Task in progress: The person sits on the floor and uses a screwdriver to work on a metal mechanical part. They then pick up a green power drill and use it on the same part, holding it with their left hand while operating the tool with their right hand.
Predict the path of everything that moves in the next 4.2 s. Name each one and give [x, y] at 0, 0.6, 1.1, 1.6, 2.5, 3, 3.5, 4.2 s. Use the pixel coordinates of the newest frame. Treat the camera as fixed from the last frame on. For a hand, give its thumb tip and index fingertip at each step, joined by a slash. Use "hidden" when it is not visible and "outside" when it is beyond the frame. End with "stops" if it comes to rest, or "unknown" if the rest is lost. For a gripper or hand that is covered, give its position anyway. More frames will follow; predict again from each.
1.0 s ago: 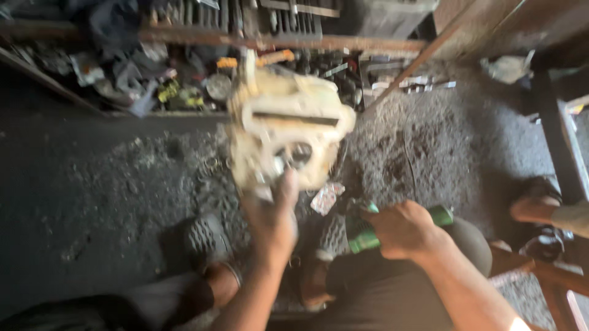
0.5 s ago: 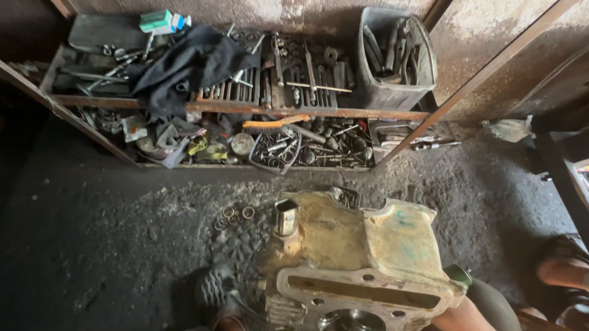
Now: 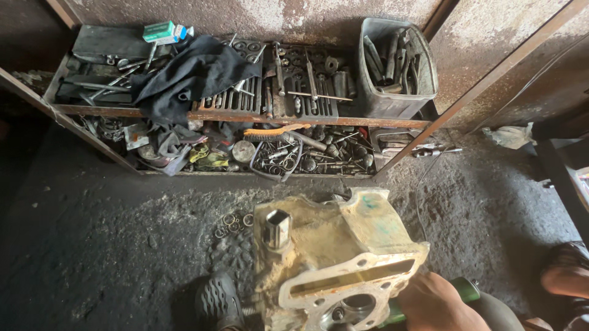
metal engine cylinder head: [336, 265] [296, 202] [267, 241] [261, 242] [265, 249] [266, 245] [258, 244] [256, 248]
green power drill: [405, 307] [388, 300] [355, 302] [349, 310] outside [309, 289] [331, 284] outside
left hand: [308, 286]/[302, 260] [254, 221]/[271, 213] [253, 223]/[254, 233] [251, 223]/[231, 228] [247, 227]/[243, 233] [246, 229]/[246, 241] [238, 220]/[241, 226] [239, 224]/[240, 225]
right hand: [424, 310]/[397, 280] [414, 311]/[381, 275] outside/[358, 283] outside/[359, 284] outside outside/[321, 280] [346, 315]/[339, 301] outside/[329, 304]

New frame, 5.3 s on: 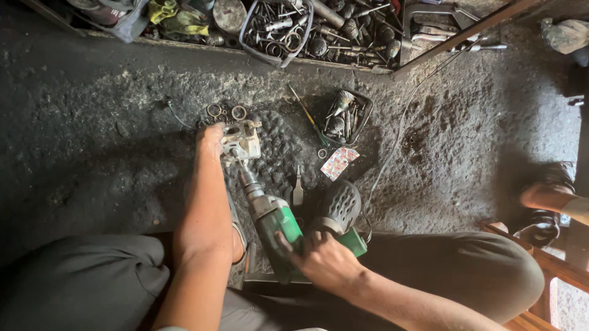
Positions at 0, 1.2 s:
green power drill: [280, 232] [320, 202]
right hand: [310, 257]/[282, 231] [346, 207]/[310, 199]

